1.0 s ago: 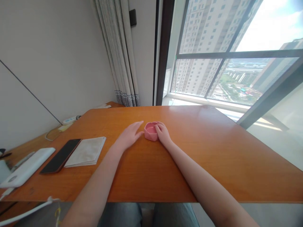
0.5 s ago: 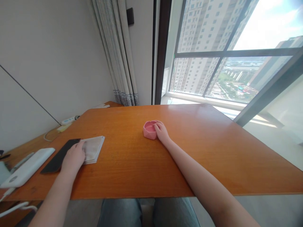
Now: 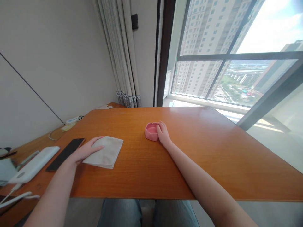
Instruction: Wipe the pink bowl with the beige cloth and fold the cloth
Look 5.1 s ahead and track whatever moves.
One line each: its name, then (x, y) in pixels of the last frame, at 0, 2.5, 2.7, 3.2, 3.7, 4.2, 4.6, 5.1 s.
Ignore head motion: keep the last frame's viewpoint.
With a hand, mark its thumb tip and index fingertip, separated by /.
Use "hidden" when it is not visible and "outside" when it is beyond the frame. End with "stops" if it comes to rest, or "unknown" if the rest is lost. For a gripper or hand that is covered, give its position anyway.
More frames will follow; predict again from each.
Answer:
pink bowl: (152, 131) (147, 123) (146, 122) (147, 122) (147, 121) (147, 121) (145, 122) (144, 122)
right hand: (158, 126)/(155, 123) (149, 134)/(148, 133) stops

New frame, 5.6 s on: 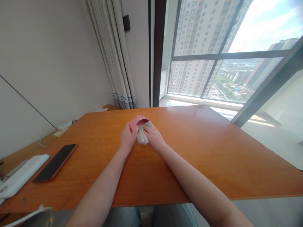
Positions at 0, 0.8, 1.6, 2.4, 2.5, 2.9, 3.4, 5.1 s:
pink bowl: (139, 123) (139, 121) (137, 123) (141, 127) (142, 128) (138, 124) (143, 130) (143, 131)
beige cloth: (143, 133) (144, 132) (145, 131) (145, 126) (148, 128) (145, 126) (149, 125) (149, 125)
right hand: (143, 134)/(143, 135) (143, 135)/(142, 135) (146, 133)/(143, 131) (147, 136)/(143, 123) (149, 134)/(146, 121) (143, 135)/(144, 123) (147, 130)/(145, 122) (149, 132)/(146, 123)

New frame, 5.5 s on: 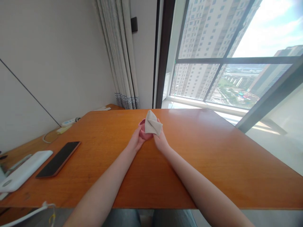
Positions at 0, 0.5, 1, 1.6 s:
pink bowl: (145, 130) (151, 137) (138, 128) (147, 128)
beige cloth: (152, 124) (154, 129) (148, 129) (159, 129)
left hand: (143, 125)/(145, 121) (146, 127)/(152, 127) (135, 123)/(136, 121) (145, 128)/(143, 121)
right hand: (152, 132)/(151, 121) (158, 129)/(153, 122) (151, 131)/(150, 124) (156, 129)/(155, 125)

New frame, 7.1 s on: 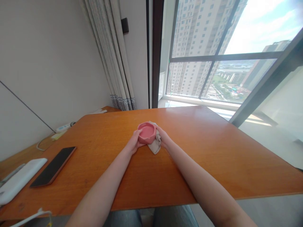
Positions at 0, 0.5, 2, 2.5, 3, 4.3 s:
pink bowl: (147, 133) hidden (141, 130) hidden hidden (195, 127)
beige cloth: (155, 144) (155, 142) (147, 145) (148, 145) (149, 141) (149, 140)

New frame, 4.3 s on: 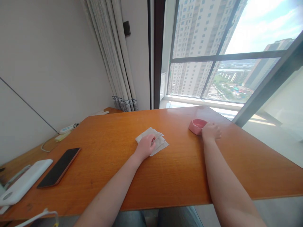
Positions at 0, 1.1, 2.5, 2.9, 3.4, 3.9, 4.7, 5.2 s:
beige cloth: (152, 141) (150, 132) (154, 136) (152, 140) (152, 141) (150, 140) (144, 138) (148, 138)
left hand: (154, 143)/(155, 143) (143, 140)/(144, 137) (154, 141)/(154, 136) (146, 136)/(145, 131) (142, 136)/(139, 131) (135, 138)/(132, 137) (128, 137)/(126, 129) (152, 140)/(155, 138)
right hand: (208, 124)/(210, 123) (166, 134)/(163, 133) (155, 137)/(157, 130) (153, 141)/(156, 134) (159, 135)/(165, 129) (159, 134)/(166, 129) (153, 142)/(159, 134) (154, 141)/(158, 133)

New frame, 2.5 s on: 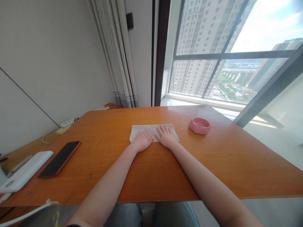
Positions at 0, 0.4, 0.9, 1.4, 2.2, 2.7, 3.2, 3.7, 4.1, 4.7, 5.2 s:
beige cloth: (154, 133) (151, 137) (152, 138) (150, 137) (143, 135) (148, 134) (148, 134) (150, 135) (151, 135) (158, 139) (212, 149)
left hand: (153, 138)/(154, 133) (146, 132)/(145, 128) (142, 132)/(139, 127) (135, 134)/(132, 133) (127, 132)/(126, 125) (152, 137)/(155, 134) (155, 139)/(159, 137) (159, 140)/(160, 138) (147, 132)/(149, 127) (146, 132)/(147, 130) (147, 136)/(147, 131)
right hand: (155, 134)/(158, 127) (153, 138)/(156, 131) (159, 132)/(165, 127) (159, 131)/(166, 126) (153, 138)/(159, 130) (154, 138)/(158, 130) (156, 138)/(158, 130) (160, 136)/(161, 126) (152, 137)/(154, 129) (148, 141)/(148, 134) (195, 148)/(196, 147)

